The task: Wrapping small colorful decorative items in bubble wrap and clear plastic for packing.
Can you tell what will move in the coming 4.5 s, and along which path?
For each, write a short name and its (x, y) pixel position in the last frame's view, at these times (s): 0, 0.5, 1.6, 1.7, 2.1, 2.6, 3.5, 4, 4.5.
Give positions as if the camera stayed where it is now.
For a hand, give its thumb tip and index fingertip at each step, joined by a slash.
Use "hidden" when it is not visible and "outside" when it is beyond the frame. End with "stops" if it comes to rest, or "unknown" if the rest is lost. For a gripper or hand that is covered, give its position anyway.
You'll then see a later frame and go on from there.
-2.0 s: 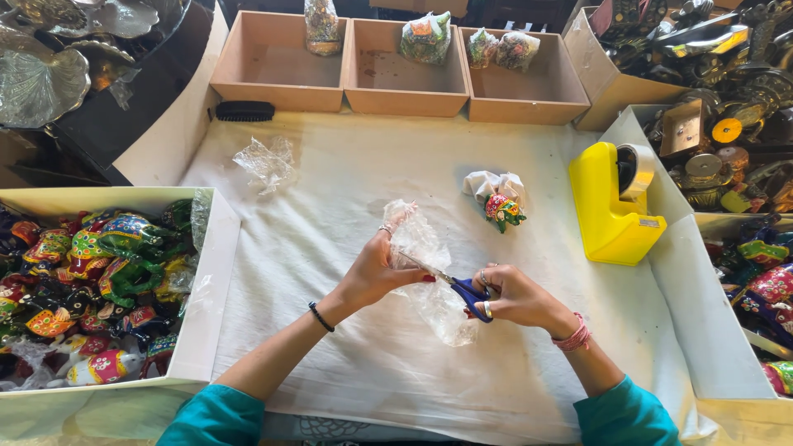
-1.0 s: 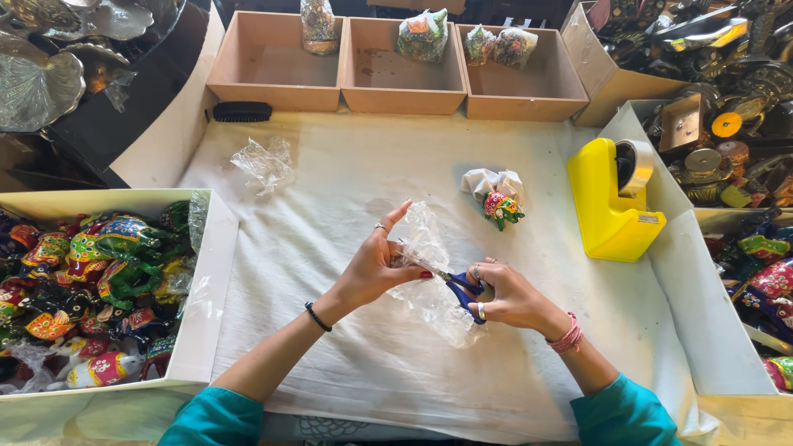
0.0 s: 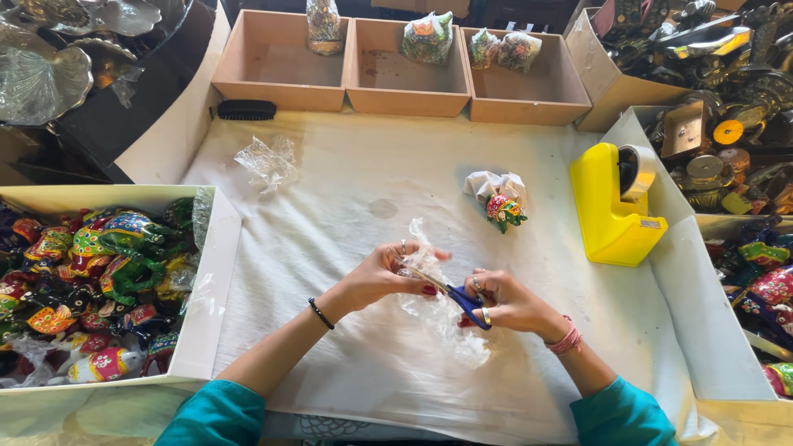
blue-handled scissors: (450, 291) (447, 296) (483, 242) (484, 241) (479, 242) (508, 243) (511, 236) (480, 249) (507, 239)
clear plastic wrap sheet: (440, 300) (443, 322) (424, 244) (424, 243) (423, 253) (437, 234) (444, 246) (428, 234) (432, 241)
clear plastic offcut: hidden hidden (268, 158) (265, 165) (264, 156) (236, 183) stops
left hand: (428, 287)/(444, 257) (437, 303)/(437, 300) (273, 164)/(261, 146) (270, 171)/(259, 157) (320, 181)/(293, 144) (384, 214)/(386, 224) (421, 287)/(423, 243) (413, 270)/(410, 235) (426, 273)/(433, 252)
right hand: (465, 320)/(484, 304) (462, 333)/(483, 310) (468, 268)/(482, 246) (469, 263)/(484, 244) (467, 267)/(481, 245) (491, 261)/(505, 235) (490, 250)/(519, 225) (466, 282)/(465, 286) (498, 267)/(494, 272)

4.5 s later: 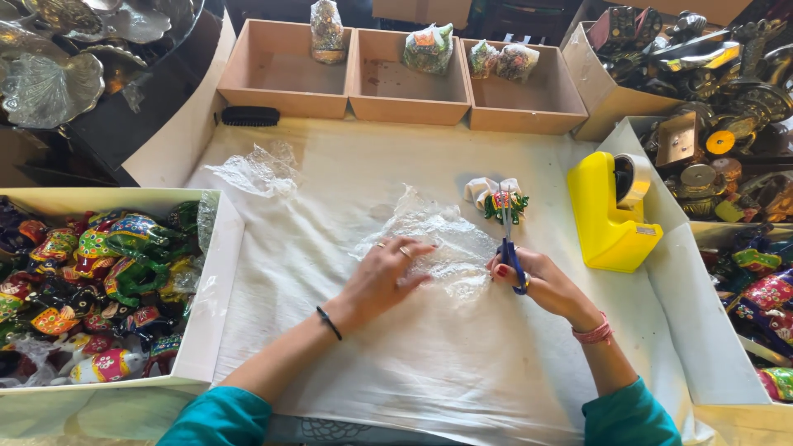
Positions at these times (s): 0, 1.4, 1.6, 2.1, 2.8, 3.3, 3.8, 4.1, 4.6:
blue-handled scissors: (507, 243) (495, 257) (483, 265) (463, 292) (446, 295) stops
left hand: (428, 275)/(434, 255) (393, 248)/(394, 259) (394, 245)/(395, 254) (406, 256)/(398, 240) (398, 247)/(389, 230) (405, 249)/(390, 230) (414, 270)/(411, 269) (413, 270)/(415, 258) (420, 281)/(428, 254)
right hand: (498, 270)/(494, 275) (491, 292)/(471, 299) (493, 295)/(472, 303) (474, 300)/(492, 337) (456, 305)/(476, 340) (450, 309)/(473, 339) (464, 314)/(474, 342) stops

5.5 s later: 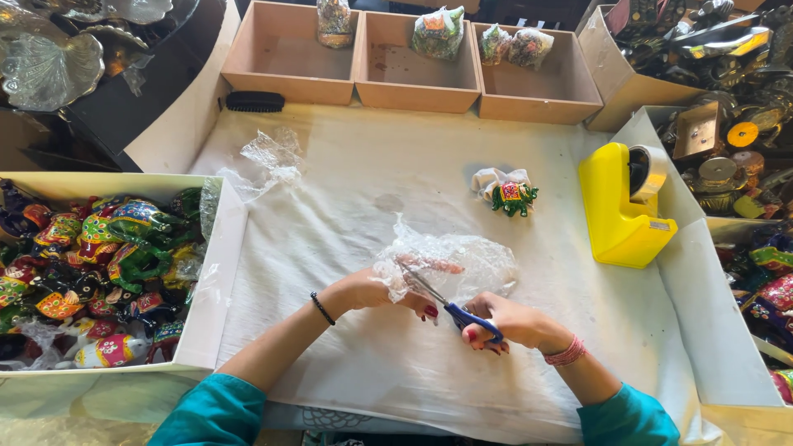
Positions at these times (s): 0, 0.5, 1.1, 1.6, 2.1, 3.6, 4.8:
blue-handled scissors: (450, 306) (460, 280) (457, 285) (455, 288) (483, 308) (572, 235) (570, 251)
clear plastic wrap sheet: (449, 263) (453, 245) (456, 250) (459, 251) (456, 251) (440, 245) (432, 233)
left hand: (426, 306)/(452, 273) (417, 267)/(425, 236) (418, 260)/(422, 224) (422, 271)/(424, 224) (424, 281)/(443, 243) (443, 300)/(450, 270) (459, 307)/(470, 258)
right hand: (463, 334)/(476, 341) (456, 317)/(492, 315) (459, 320)/(475, 323) (462, 323)/(477, 328) (494, 340)/(484, 337) (553, 239)/(585, 245) (487, 209)/(508, 182)

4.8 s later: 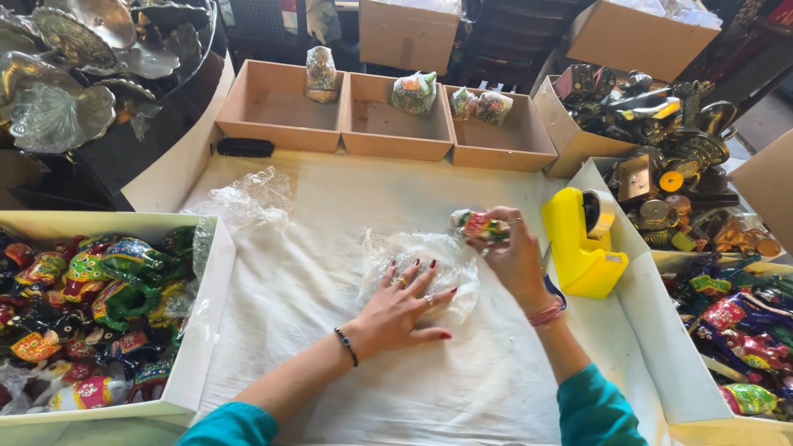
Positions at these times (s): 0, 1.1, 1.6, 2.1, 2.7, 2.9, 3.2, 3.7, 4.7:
small green painted elephant figurine: (481, 228) (441, 244) (433, 255) (430, 252) (429, 270) (426, 272) (424, 271) (418, 279) (427, 282)
left hand: (447, 336)/(456, 289) (394, 313)/(414, 283) (399, 319)/(416, 286) (399, 285)/(400, 281) (418, 274)/(409, 265) (420, 262)/(412, 260) (410, 258)/(410, 261) (407, 259)/(408, 259) (429, 301)/(426, 270)
right hand: (469, 243)/(486, 218) (443, 259)/(441, 234) (432, 267)/(434, 241) (435, 266)/(429, 240) (444, 276)/(420, 263) (430, 283)/(423, 268) (444, 262)/(438, 272) (434, 271)/(427, 263) (456, 279)/(435, 259)

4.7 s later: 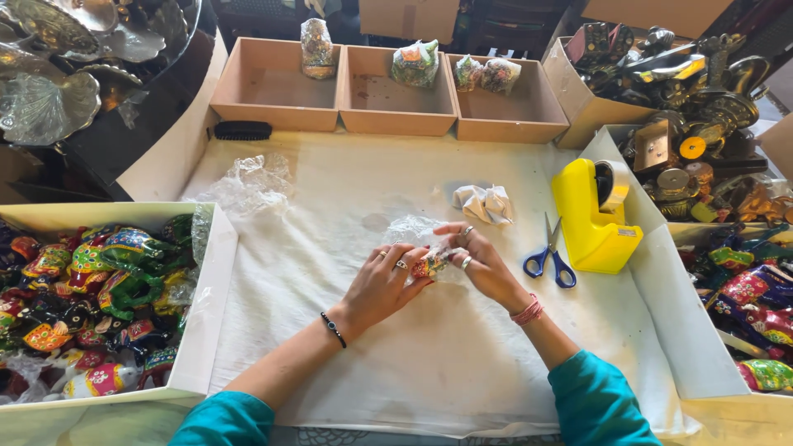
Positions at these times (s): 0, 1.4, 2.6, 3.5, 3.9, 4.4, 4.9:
clear plastic wrap sheet: (421, 243) (423, 245) (422, 252) (401, 261) (404, 263) (404, 260) (401, 255)
small green painted elephant figurine: (426, 264) (427, 264) (424, 257) (402, 262) (403, 259) (399, 268) (408, 261)
left hand: (429, 283)/(425, 252) (431, 284)/(425, 242) (412, 264)/(411, 257) (374, 279)/(381, 274) (384, 277)/(388, 270) (390, 260)/(391, 237) (395, 266)/(395, 247)
right hand: (457, 260)/(435, 241) (459, 250)/(462, 234) (435, 271)/(423, 248) (435, 271)/(396, 249) (422, 273)/(400, 248) (423, 273)/(401, 241) (429, 271)/(412, 251)

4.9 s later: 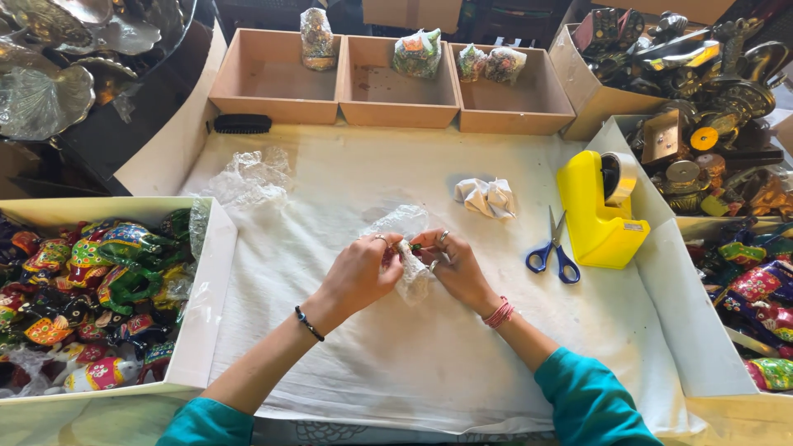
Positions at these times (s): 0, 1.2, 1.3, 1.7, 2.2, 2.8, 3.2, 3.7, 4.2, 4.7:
clear plastic wrap sheet: (405, 248) (420, 237) (419, 238) (423, 243) (421, 247) (427, 248) (429, 249) stops
left hand: (399, 259)/(399, 240) (413, 276)/(412, 261) (420, 297)/(415, 255) (405, 254)/(404, 248) (405, 245)/(400, 246) (408, 248)/(403, 244) (409, 251)/(405, 247) (416, 258)/(412, 252) (426, 268)/(422, 232) (429, 272)/(419, 221)
right hand: (433, 264)/(417, 244) (431, 267)/(428, 259) (430, 263)/(430, 256) (425, 263)/(432, 255) (426, 273)/(434, 245) (445, 267)/(452, 255) (453, 247)/(456, 238) (444, 247)/(443, 239) (463, 234)/(458, 239) (455, 233)/(452, 234)

